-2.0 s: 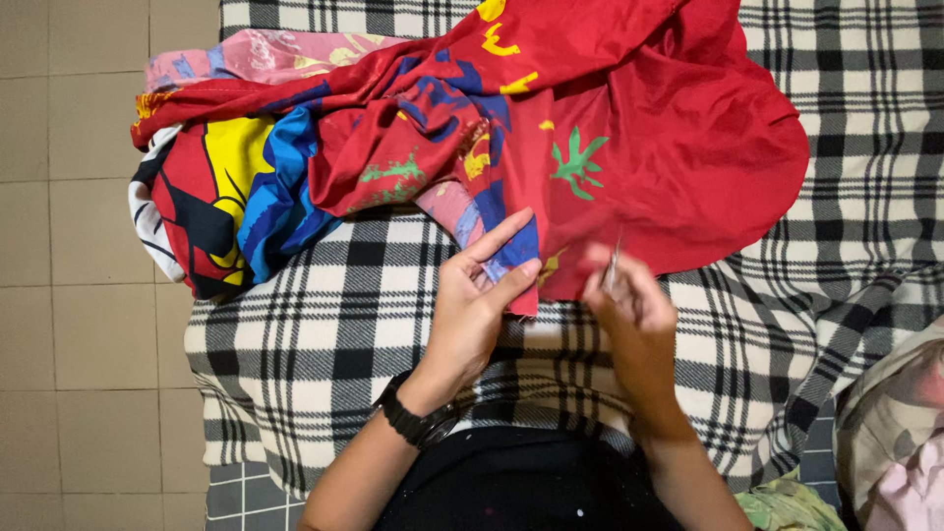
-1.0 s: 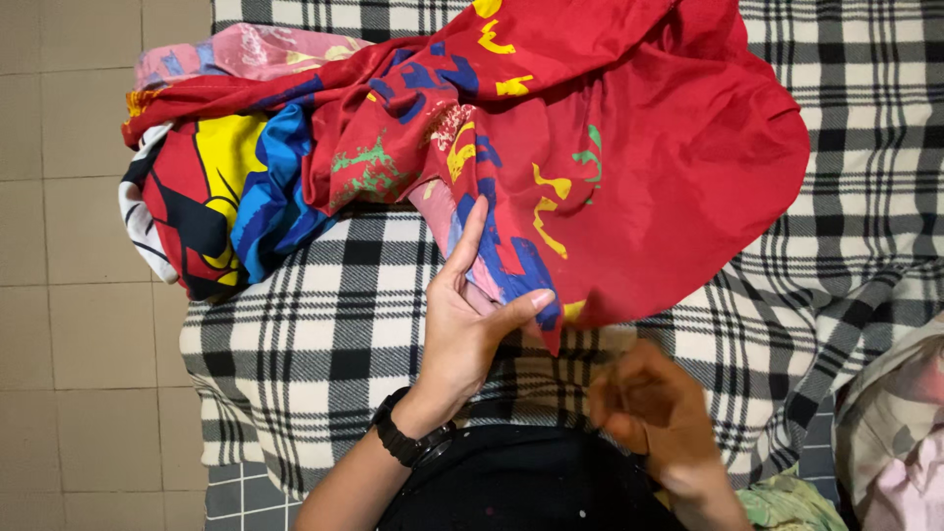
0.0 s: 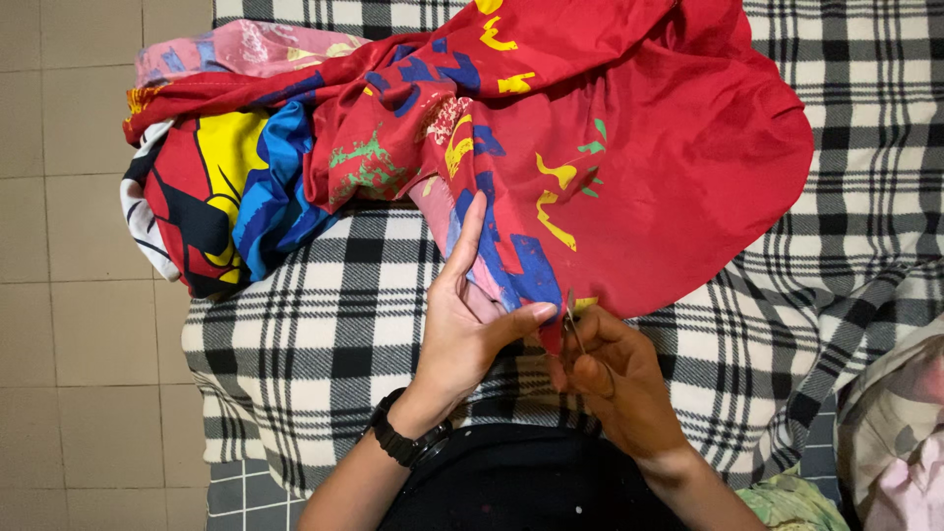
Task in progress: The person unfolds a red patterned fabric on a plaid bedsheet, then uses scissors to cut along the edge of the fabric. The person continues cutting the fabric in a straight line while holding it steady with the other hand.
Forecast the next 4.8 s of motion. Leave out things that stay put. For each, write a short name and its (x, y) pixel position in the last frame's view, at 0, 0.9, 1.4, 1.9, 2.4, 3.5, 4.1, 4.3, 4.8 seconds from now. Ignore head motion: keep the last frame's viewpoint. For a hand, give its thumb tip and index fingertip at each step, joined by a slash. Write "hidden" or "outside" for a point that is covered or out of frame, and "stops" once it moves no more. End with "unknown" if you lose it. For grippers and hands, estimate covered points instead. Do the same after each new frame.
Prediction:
left hand: (550, 313)/(487, 193) (559, 313)/(504, 185) (562, 310)/(501, 187) (554, 332)/(490, 208) (548, 337)/(494, 211) (541, 333)/(504, 213) (555, 329)/(532, 302) (558, 320)/(550, 309) (530, 336)/(545, 330)
right hand: (590, 365)/(569, 357) (583, 341)/(577, 343) (573, 353)/(574, 352) (609, 344)/(580, 353) (584, 350)/(573, 352) (588, 378)/(588, 357) (583, 359)/(576, 353) (598, 339)/(579, 350) (603, 323)/(567, 355)

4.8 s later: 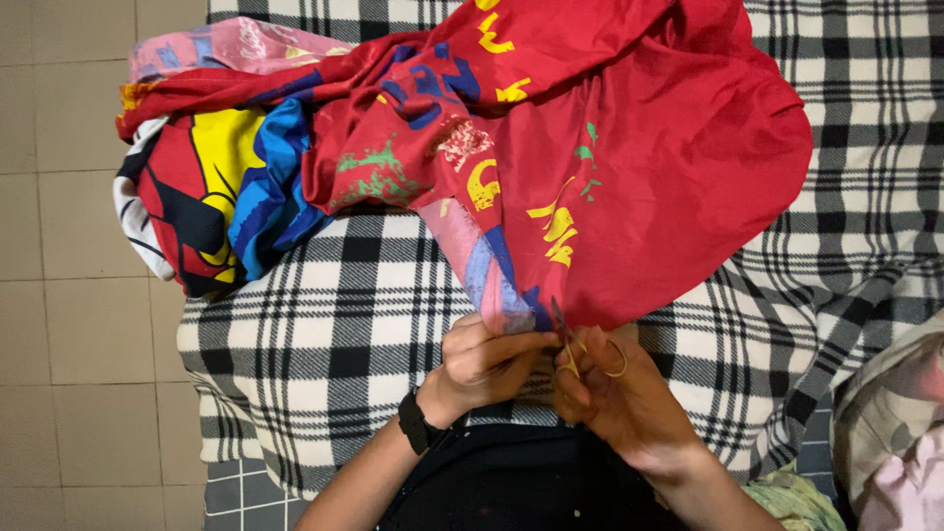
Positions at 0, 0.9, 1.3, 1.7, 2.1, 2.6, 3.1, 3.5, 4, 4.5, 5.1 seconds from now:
small metal scissors: (565, 336) (566, 362) (563, 358) (560, 363) (564, 360) (561, 349) (587, 354) (580, 283) (614, 274) (630, 312) (548, 312)
left hand: (530, 340)/(546, 335) (548, 355)/(543, 343) (543, 358)/(542, 351) (550, 350)/(552, 339) (550, 346)/(556, 330) (537, 375)/(539, 361) (532, 359)/(539, 354) (544, 371)/(546, 362) (551, 309)/(537, 269) (523, 283)/(545, 260) (524, 298)/(532, 271)
right hand: (604, 329)/(568, 360) (599, 344)/(564, 376) (577, 354)/(559, 380) (574, 395)/(554, 392) (576, 393)/(566, 391) (581, 367)/(566, 377) (579, 374)/(562, 360) (567, 311)/(568, 302) (592, 297)/(598, 285) (603, 345)/(607, 336) (549, 334)/(526, 346)

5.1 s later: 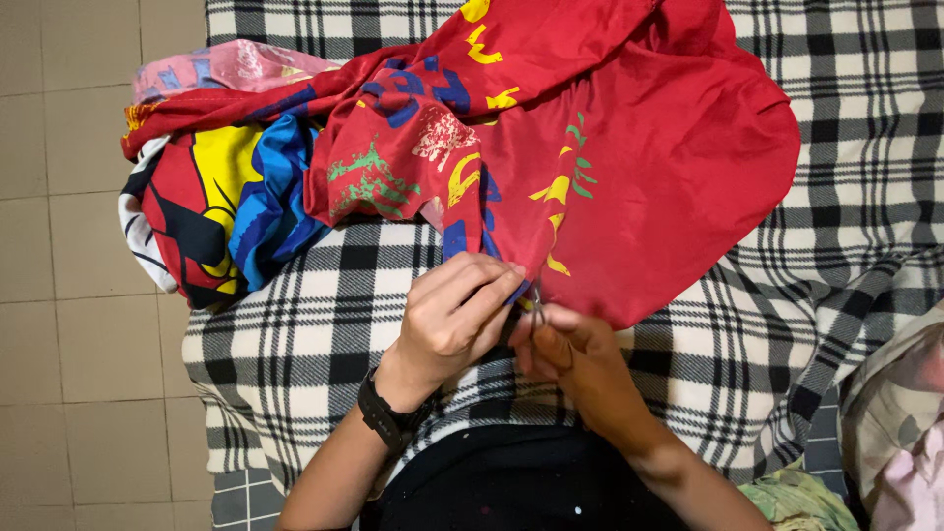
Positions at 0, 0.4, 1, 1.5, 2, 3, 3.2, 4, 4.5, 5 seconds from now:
small metal scissors: (537, 310) (543, 306) (545, 316) (542, 337) (538, 322) (530, 333) (527, 331) (563, 295) (626, 150) (712, 163)
left hand: (511, 295)/(516, 268) (508, 301)/(521, 271) (517, 313)/(521, 294) (497, 331)/(506, 306) (500, 345)/(516, 315) (495, 322)/(499, 302) (494, 327)/(494, 322) (528, 263)/(499, 240) (474, 166)/(418, 152) (387, 201)/(394, 155)
right hand: (538, 330)/(518, 344) (548, 335)/(528, 337) (562, 338)/(536, 361) (562, 353)/(537, 386) (552, 342)/(534, 369) (565, 349)/(533, 391) (556, 331)/(527, 369) (573, 288)/(546, 313) (597, 158)/(631, 151) (705, 174)/(707, 167)

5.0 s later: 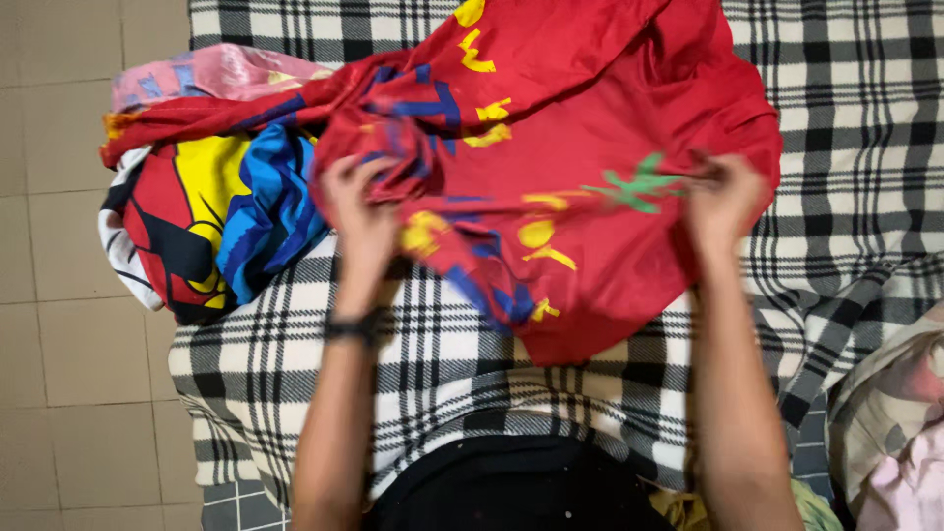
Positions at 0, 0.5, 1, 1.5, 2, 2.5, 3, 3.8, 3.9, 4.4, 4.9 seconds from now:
red patterned fabric: (531, 162) (523, 177) (518, 180) (516, 171) (535, 185) (535, 191) (533, 194) (532, 205) stops
small metal scissors: (705, 171) (760, 219) (547, 278) (605, 280) (733, 293) (577, 302) (582, 328) (571, 345) (568, 342) stops
left hand: (378, 211)/(385, 166) (401, 284)/(402, 251) (555, 299)/(559, 284) (446, 244)/(443, 238) (537, 339)/(519, 310) (597, 312)/(601, 290) (552, 334)/(546, 322) (547, 337)/(553, 321) (542, 338)/(554, 323) (536, 338)/(548, 326) (534, 341)/(548, 328)
right hand: (698, 182)/(701, 175) (716, 217)/(743, 202) (546, 295)/(570, 273) (606, 278)/(602, 275) (728, 309)/(731, 286) (573, 330)/(576, 313) (579, 345)/(567, 330) (566, 351)/(573, 371) (565, 347)/(571, 368) (569, 349)/(565, 369) (560, 340)/(559, 363)

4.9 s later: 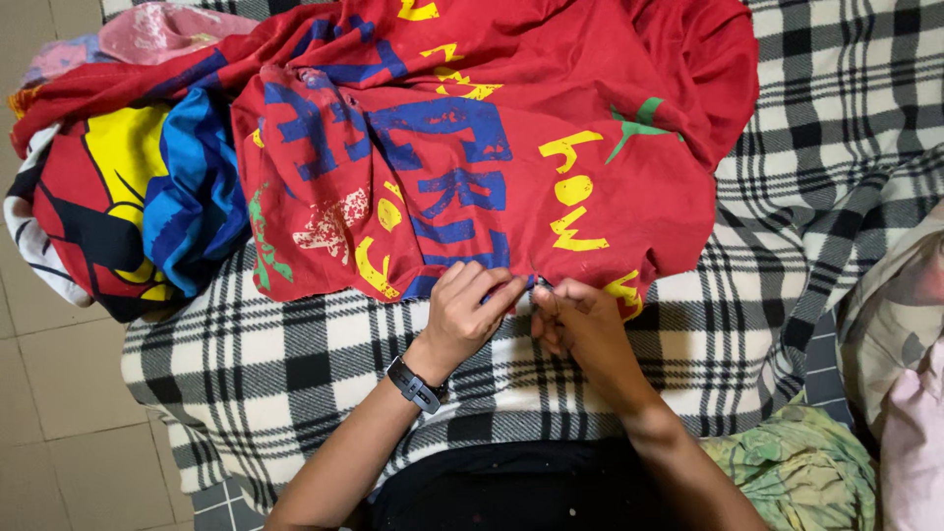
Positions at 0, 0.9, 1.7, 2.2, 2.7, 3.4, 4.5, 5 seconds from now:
red patterned fabric: (487, 142) (488, 145) (484, 149) (482, 160) (481, 161) (479, 163) stops
small metal scissors: (546, 289) (537, 299) (535, 291) (533, 295) (534, 299) (531, 289) (526, 285) (522, 284)
left hand: (512, 295)/(524, 278) (514, 295)/(520, 278) (509, 293)/(512, 271) (499, 301)/(514, 264) (500, 305)/(515, 266) (497, 304)/(511, 270) (494, 300)/(500, 275) (483, 298)/(485, 277)
right hand: (542, 292)/(544, 317) (539, 309)/(541, 317) (535, 301)/(540, 309) (532, 308)/(522, 323) (524, 311)/(520, 322) (535, 298)/(529, 326) (539, 298)/(532, 330) (527, 299)/(529, 326)

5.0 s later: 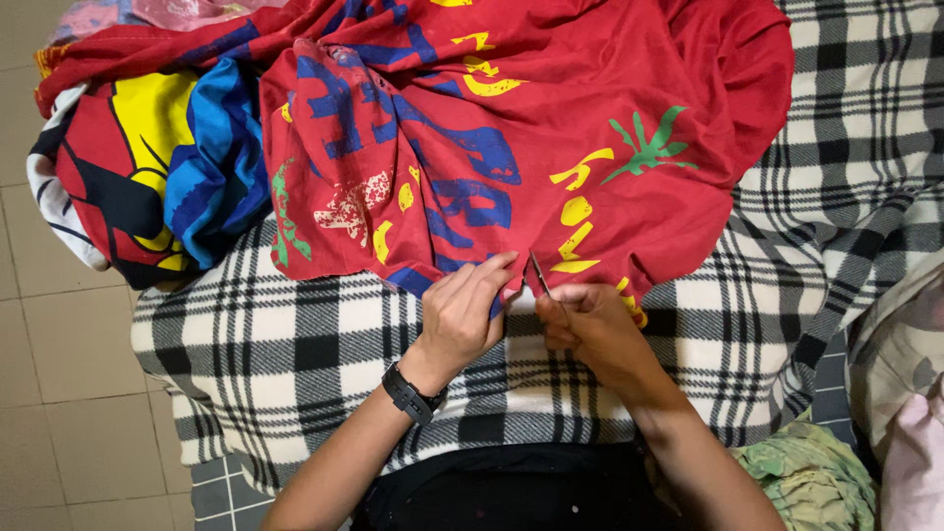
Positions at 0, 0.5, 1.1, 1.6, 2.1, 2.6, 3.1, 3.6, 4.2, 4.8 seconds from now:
small metal scissors: (541, 280) (534, 267) (536, 275) (530, 275) (529, 276) (528, 267) (528, 274) (527, 274) (521, 262) (518, 257)
left hand: (502, 291)/(507, 270) (513, 294)/(512, 281) (512, 278)/(515, 251) (504, 279)/(508, 258) (499, 279)/(500, 240) (501, 296)/(517, 250) (499, 303)/(512, 255) (504, 309)/(514, 265) (505, 314)/(512, 279) (495, 306)/(498, 275)
right hand: (545, 296)/(545, 324) (540, 273)/(538, 304) (537, 293)/(536, 317) (532, 290)/(529, 317) (537, 290)/(530, 322) (528, 273)/(516, 297) (532, 289)/(520, 319) (523, 289)/(519, 311) (525, 265)/(520, 294) (526, 265)/(524, 297)

